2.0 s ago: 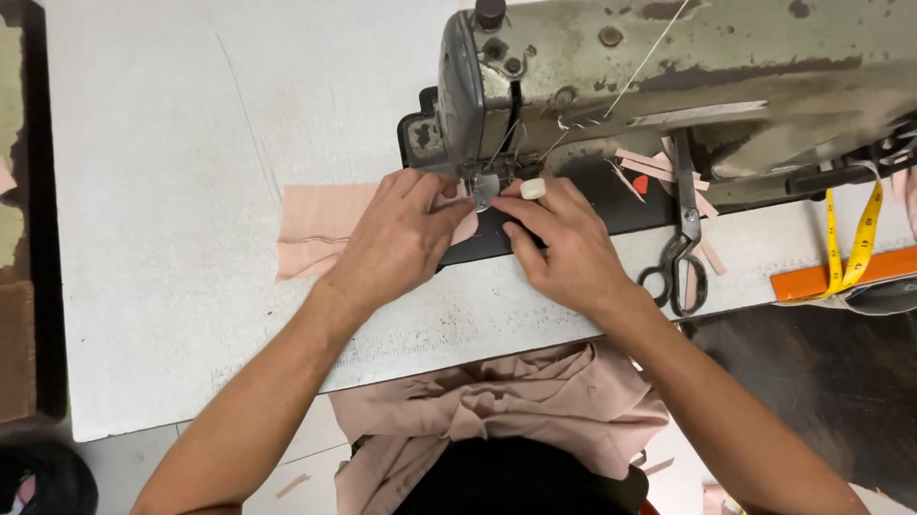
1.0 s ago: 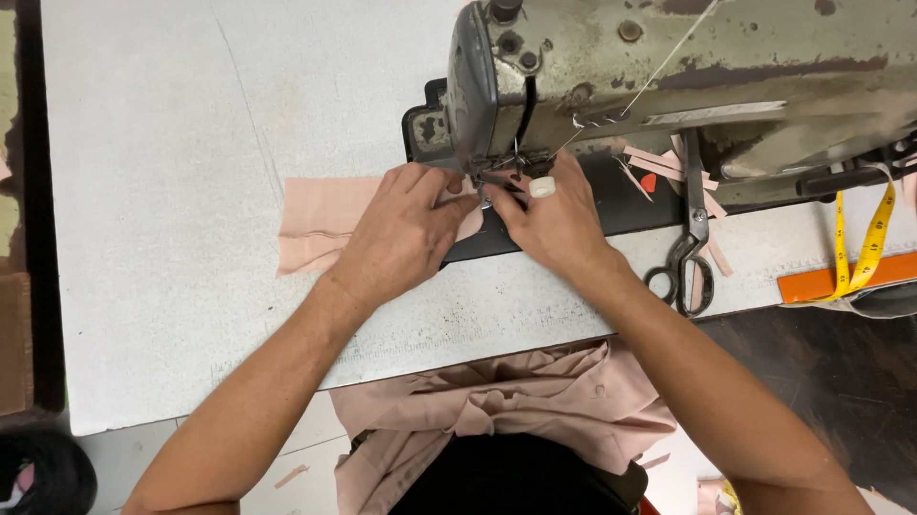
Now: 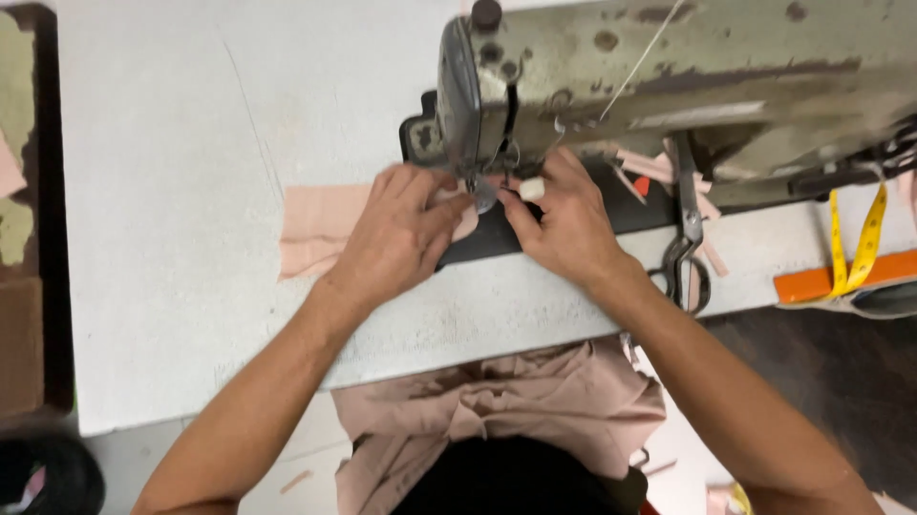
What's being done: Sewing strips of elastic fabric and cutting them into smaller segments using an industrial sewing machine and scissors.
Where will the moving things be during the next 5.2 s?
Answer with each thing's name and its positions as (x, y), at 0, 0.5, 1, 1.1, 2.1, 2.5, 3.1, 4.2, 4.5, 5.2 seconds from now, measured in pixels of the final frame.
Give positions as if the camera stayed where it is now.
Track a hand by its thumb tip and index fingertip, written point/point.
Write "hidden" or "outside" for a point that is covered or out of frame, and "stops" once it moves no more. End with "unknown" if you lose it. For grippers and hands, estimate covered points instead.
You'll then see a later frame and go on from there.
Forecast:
pink fabric strip: (347, 225) (334, 234) (339, 226) (341, 229) (415, 226) (414, 223) (450, 203) (456, 198) (462, 207) (463, 205)
left hand: (460, 221)/(468, 206) (450, 221)/(445, 221) (441, 238)/(439, 219) (445, 229)/(439, 224) (410, 252)/(398, 250) (404, 247)/(390, 253) (451, 233)/(459, 227) (451, 223)/(455, 221) (450, 231)/(464, 225) (433, 232)/(473, 216)
right hand: (497, 189)/(490, 184) (473, 226)/(470, 221) (469, 218)/(469, 219) (470, 218)/(470, 219) (467, 225)/(471, 228) (466, 225)/(467, 223) (484, 249)/(470, 232) (477, 218)/(474, 219) (490, 243)/(480, 233) (497, 238)/(476, 209)

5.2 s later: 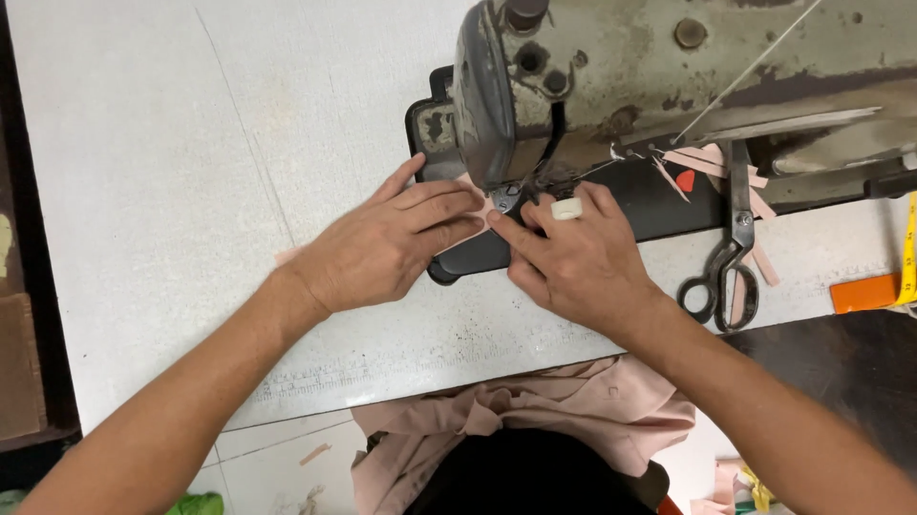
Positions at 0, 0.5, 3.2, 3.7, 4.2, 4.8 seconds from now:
pink fabric strip: (477, 209) (472, 218) (446, 232) (435, 221) (436, 221) (444, 234)
black-handled metal scissors: (741, 233) (741, 233) (709, 236) (737, 222) stops
left hand: (443, 241)/(489, 222) (454, 243)/(483, 225) (450, 292)/(436, 296) (411, 271)/(396, 280) (402, 266)/(395, 272) (406, 291)/(400, 295)
right hand: (515, 244)/(492, 212) (515, 244)/(486, 210) (696, 217)/(688, 215) (444, 243)/(461, 239) (443, 234)/(459, 239) (445, 256)/(446, 258)

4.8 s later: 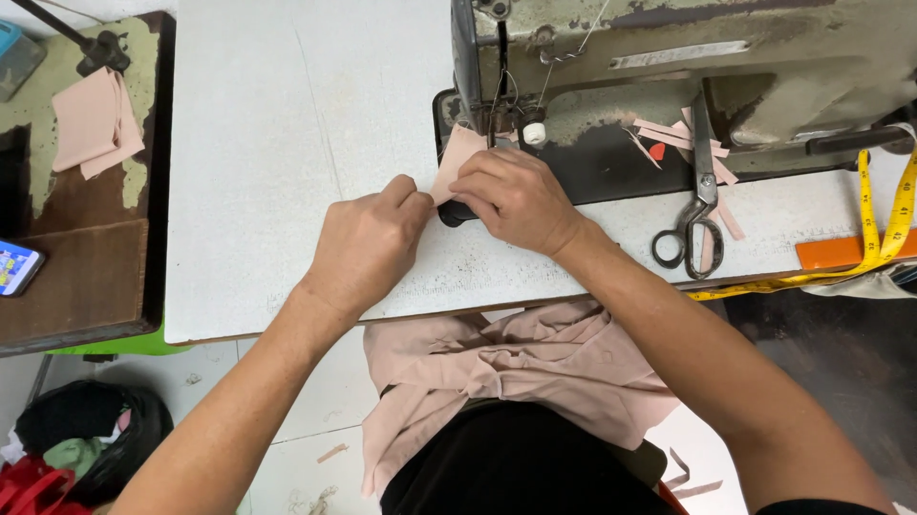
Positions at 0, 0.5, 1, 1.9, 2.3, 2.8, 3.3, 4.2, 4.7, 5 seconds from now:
pink fabric strip: (453, 166) (457, 178) (456, 236) (479, 212) (472, 172) (468, 189) (473, 179) (483, 174) stops
left hand: (421, 203)/(417, 210) (451, 227)/(443, 231) (488, 182)/(495, 168) (493, 175)/(488, 146) (477, 188)/(461, 179) (483, 251)/(471, 271) (468, 244)/(471, 255) (495, 196)/(500, 171) (497, 201)/(503, 181) (497, 209)/(505, 184)
right hand: (454, 188)/(455, 192) (459, 212)/(461, 210) (475, 218)/(469, 218) (493, 198)/(490, 198) (496, 191)/(491, 195) (494, 203)/(489, 207) (501, 235)/(498, 237) (504, 234)/(498, 237) (501, 235)/(501, 240) (497, 244)/(496, 242)

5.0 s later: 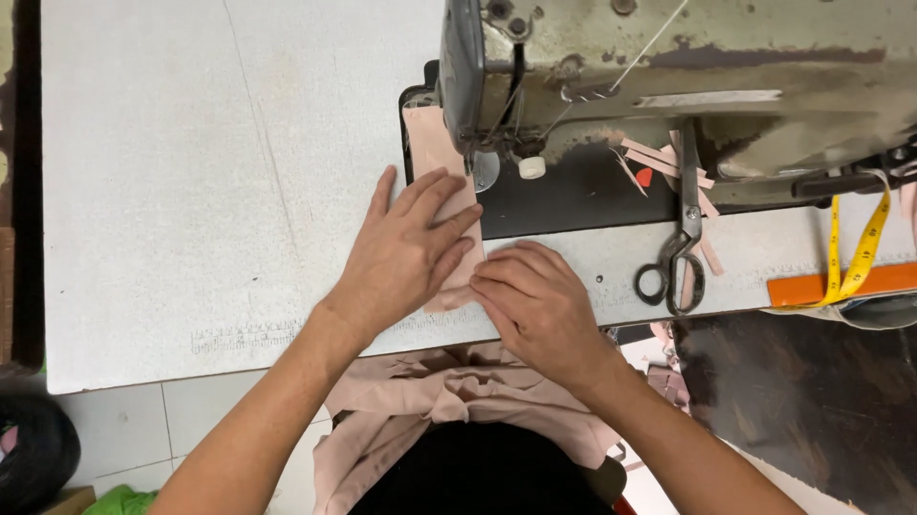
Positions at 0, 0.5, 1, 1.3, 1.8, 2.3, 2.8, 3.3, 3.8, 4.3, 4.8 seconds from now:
pink fabric strip: (456, 200) (448, 187) (434, 160) (435, 154) (435, 159) (433, 162) (431, 152) (437, 158) (431, 135) (428, 92) (428, 56)
left hand: (470, 242)/(479, 212) (464, 210)/(462, 174) (456, 239)/(452, 231) (450, 227)/(443, 219) (448, 225)/(441, 223) (454, 234)/(444, 234) (473, 231)/(474, 213) (450, 229)/(441, 183) (466, 217)/(455, 183) (461, 175)/(449, 144) (447, 129)/(444, 89)
right hand: (472, 288)/(471, 286) (465, 253)/(465, 253) (465, 229)/(461, 228) (463, 220)/(461, 223) (467, 219)/(459, 224) (469, 229)/(469, 233) (481, 264)/(474, 255) (481, 267)/(471, 249) (475, 254)/(469, 227) (476, 232)/(472, 194) unknown

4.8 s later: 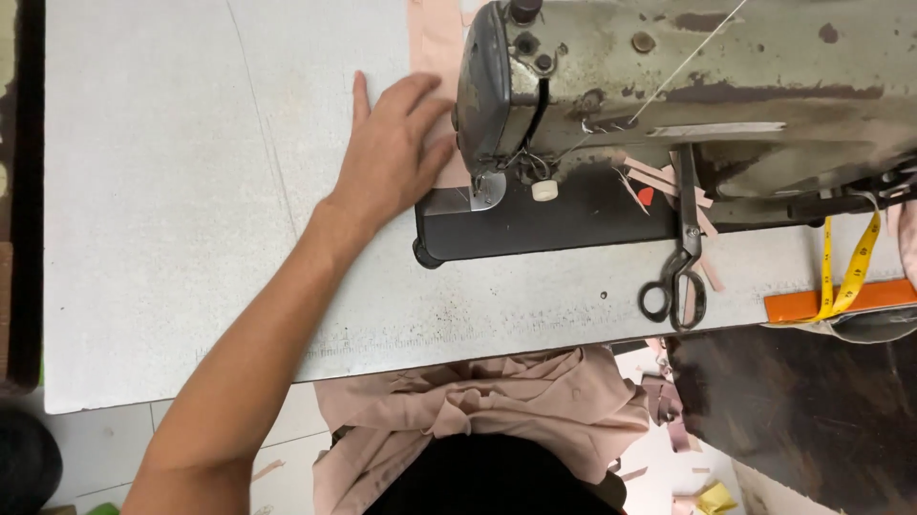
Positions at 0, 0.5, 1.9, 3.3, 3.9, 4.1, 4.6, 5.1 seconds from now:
pink fabric strip: (438, 72) (433, 52) (258, 266) (324, 251) (321, 259) (322, 258) (324, 264) (328, 272)
black-handled metal scissors: (689, 240) (689, 240) (439, 342) (492, 440) (468, 388) (473, 386) (461, 378) (458, 371)
left hand: (456, 143)/(453, 104) (449, 137)/(458, 92) (267, 294)/(254, 263) (368, 323)/(330, 257) (370, 336)/(331, 269) (371, 334)/(329, 270) (378, 342)/(331, 272) (360, 311)/(310, 239)

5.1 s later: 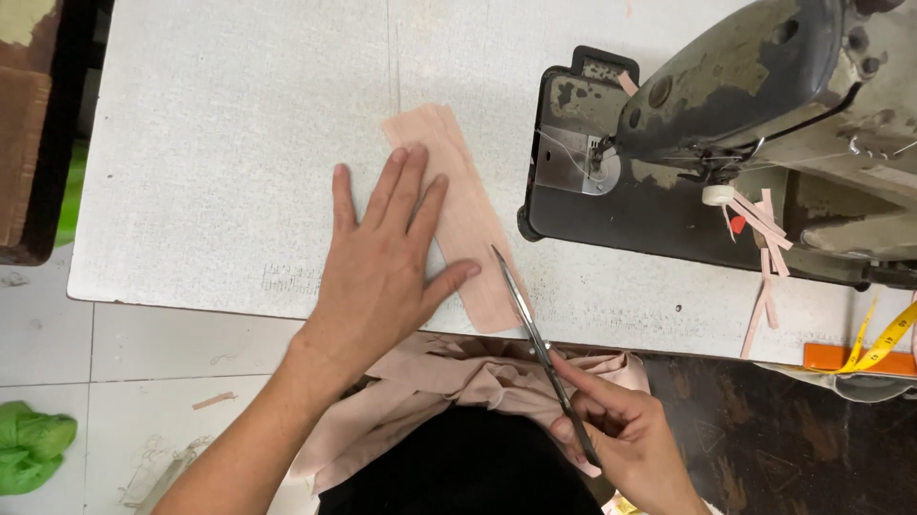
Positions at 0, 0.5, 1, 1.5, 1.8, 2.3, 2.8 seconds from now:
pink fabric strip: (458, 217) (462, 229) (468, 239) (476, 251) stops
black-handled metal scissors: (542, 349) (540, 339) (531, 324) (526, 310) (522, 300) (513, 274) (504, 248)
left hand: (484, 267)/(445, 177) (492, 285)/(446, 187) (493, 281)/(450, 200) (486, 276)/(453, 201) stops
right hand: (554, 416)/(555, 352) (558, 409)/(552, 344) (541, 395)/(545, 332) (532, 387)/(541, 318) (528, 373)/(536, 306) (519, 346)/(524, 280) (511, 318)/(512, 255)

